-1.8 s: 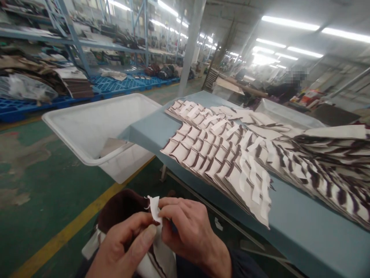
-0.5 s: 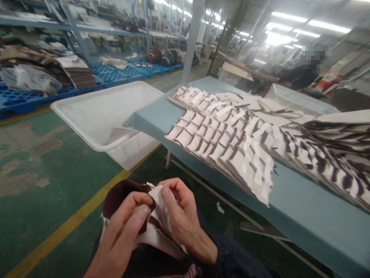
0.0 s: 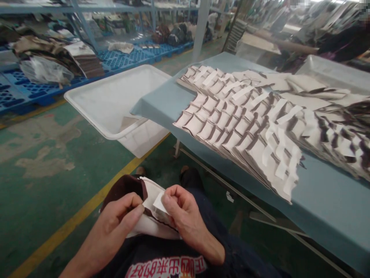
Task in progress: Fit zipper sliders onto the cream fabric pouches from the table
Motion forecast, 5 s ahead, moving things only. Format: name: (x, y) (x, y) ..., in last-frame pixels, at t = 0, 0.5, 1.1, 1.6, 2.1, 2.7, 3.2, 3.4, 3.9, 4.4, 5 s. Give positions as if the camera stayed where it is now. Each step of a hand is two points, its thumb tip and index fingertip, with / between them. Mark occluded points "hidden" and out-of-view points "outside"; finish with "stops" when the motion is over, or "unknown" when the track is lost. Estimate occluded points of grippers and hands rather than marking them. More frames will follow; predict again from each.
white label strip: (160, 203) (158, 209) (153, 207) (147, 205) (146, 202) (146, 199) (149, 199) (149, 199) (145, 201) (146, 207) (156, 198)
left hand: (146, 202)/(136, 224) (153, 199)/(147, 221) (150, 198)/(145, 219) (142, 195)/(139, 213) (142, 192)/(140, 210) (143, 192)/(142, 207) (146, 198)/(145, 203) (147, 203)/(142, 208) (139, 202)/(143, 206) (140, 206)/(143, 212) (154, 206)/(152, 213)
right hand: (160, 193)/(165, 204) (151, 202)/(163, 211) (146, 206)/(157, 208) (141, 204)/(148, 207) (141, 197)/(151, 204) (142, 194)/(152, 202) (145, 194)/(152, 200) (145, 195)/(151, 201) (133, 196)/(150, 203) (132, 199)/(151, 206) (153, 191)/(157, 193)

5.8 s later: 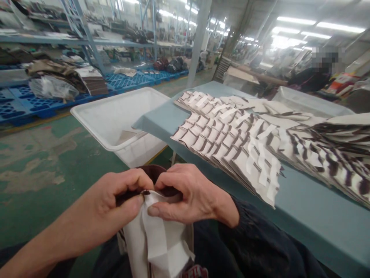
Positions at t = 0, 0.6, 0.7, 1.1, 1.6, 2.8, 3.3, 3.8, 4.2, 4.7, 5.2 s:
cream fabric pouch with brown lining: (153, 224) (149, 219) (149, 218) (150, 216) (157, 218) (160, 224) (159, 220) (150, 228) (153, 227) (146, 232) (155, 206)
white label strip: (156, 232) (158, 226) (158, 224) (159, 221) (169, 225) (159, 227) (154, 229) (147, 247) (148, 232) (128, 233) (124, 197)
left hand: (141, 196)/(147, 206) (141, 195)/(144, 200) (141, 194)/(146, 199) (142, 193)/(149, 203) (150, 197)/(156, 193) (153, 194)/(143, 217) (156, 196)/(146, 214) (140, 220)/(123, 247) (148, 204)/(123, 222) (129, 210)/(107, 229) (133, 178)/(116, 194)
right hand: (140, 212)/(160, 196) (146, 200)/(158, 200) (147, 198)/(158, 198) (143, 201)/(156, 198) (159, 201)/(163, 199) (150, 201)/(174, 208) (158, 204)/(158, 209) (145, 226)/(150, 232) (147, 214)/(147, 217) (162, 209)/(170, 200) (164, 186)/(179, 186)

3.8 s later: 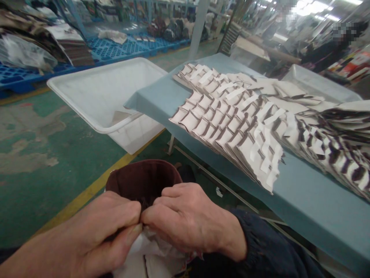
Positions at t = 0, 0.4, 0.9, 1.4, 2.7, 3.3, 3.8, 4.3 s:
cream fabric pouch with brown lining: (147, 222) (151, 224) (144, 223) (152, 201) (132, 201) (148, 194) (147, 188) (145, 185)
white label strip: (145, 243) (145, 229) (123, 223) (114, 190) (162, 183) (169, 178) (168, 186) (164, 184)
left hand: (135, 215)/(117, 242) (143, 208)/(115, 218) (122, 201)/(100, 220) (124, 169)/(105, 187) (164, 169)/(142, 171) (171, 164)/(152, 171) (159, 185)/(152, 191) (160, 180)/(158, 186)
right hand: (141, 223)/(147, 226) (143, 208)/(143, 209) (160, 199)/(168, 189) (163, 182)/(180, 178) (133, 179)/(164, 180) (148, 174)/(172, 178) (151, 179)/(168, 188) (156, 180)/(163, 194)

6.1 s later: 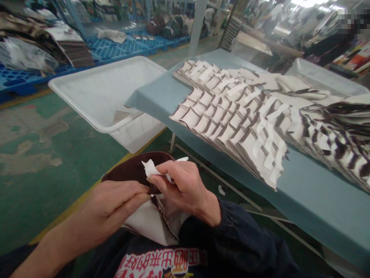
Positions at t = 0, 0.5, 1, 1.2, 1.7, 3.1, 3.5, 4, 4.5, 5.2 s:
cream fabric pouch with brown lining: (149, 202) (150, 204) (165, 205) (171, 210) (175, 220) (148, 193) (148, 191) (154, 190) (153, 184) (146, 185)
white label strip: (153, 170) (154, 167) (179, 151) (172, 156) (160, 162) (153, 180) (155, 188) (153, 192) (149, 195) (146, 203)
left hand: (144, 193)/(148, 206) (148, 194)/(140, 216) (134, 188)/(138, 194) (150, 190)/(150, 195) (158, 188)/(151, 202) (150, 179)/(155, 185) (150, 181)/(156, 193) (144, 184)/(147, 192) (136, 185)/(143, 190) (141, 191)/(143, 203)
right hand: (143, 176)/(152, 184) (147, 170)/(158, 180) (174, 144)/(181, 163) (159, 152)/(177, 169) (144, 159)/(165, 173) (148, 179)/(165, 189) (154, 188)/(167, 199) (154, 186)/(170, 201) (147, 188)/(167, 200) unknown

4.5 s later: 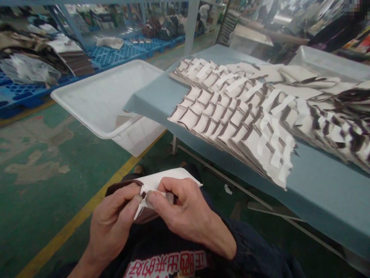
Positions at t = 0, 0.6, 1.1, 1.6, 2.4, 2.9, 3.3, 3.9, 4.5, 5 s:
cream fabric pouch with brown lining: (151, 192) (144, 193) (165, 212) (167, 220) (159, 222) (164, 214) stops
white label strip: (147, 203) (145, 212) (162, 210) (169, 233) (160, 238) (165, 230) (163, 229) (157, 230) (155, 230) (158, 226)
left hand: (133, 194)/(142, 198) (139, 200)/(142, 211) (150, 192)/(152, 209) (154, 202)/(147, 220) (150, 195)/(135, 212) (152, 207)/(151, 207) (147, 201)/(149, 216) (150, 202)/(145, 216) (148, 197)/(144, 211) (151, 196)/(149, 209)

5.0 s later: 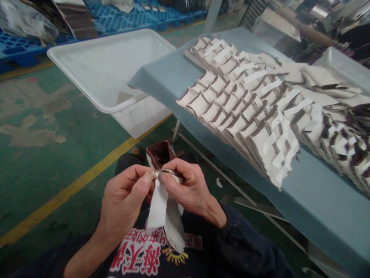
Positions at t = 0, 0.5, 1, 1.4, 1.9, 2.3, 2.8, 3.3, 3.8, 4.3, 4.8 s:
cream fabric pouch with brown lining: (166, 192) (166, 192) (163, 192) (161, 192) (158, 198) (156, 203) (149, 197) (155, 198) (158, 197) stops
white label strip: (157, 203) (161, 201) (159, 202) (158, 205) (158, 214) (158, 224) (160, 222) (151, 221) (154, 220) (152, 219) (153, 212)
left hand: (153, 173)/(149, 186) (152, 177)/(155, 184) (150, 175)/(152, 184) (148, 180)/(148, 184) (150, 191)/(138, 194) (149, 199)/(129, 203) (107, 164)/(80, 199) unknown
right hand: (155, 177)/(157, 181) (154, 176)/(161, 181) (150, 176)/(158, 181) (145, 179)/(156, 182) (126, 203)/(152, 190) (120, 223)/(151, 197) (124, 211)/(152, 196) (141, 193)/(149, 195) (144, 189)/(147, 191) (142, 186)/(150, 192) (146, 183)/(152, 189)

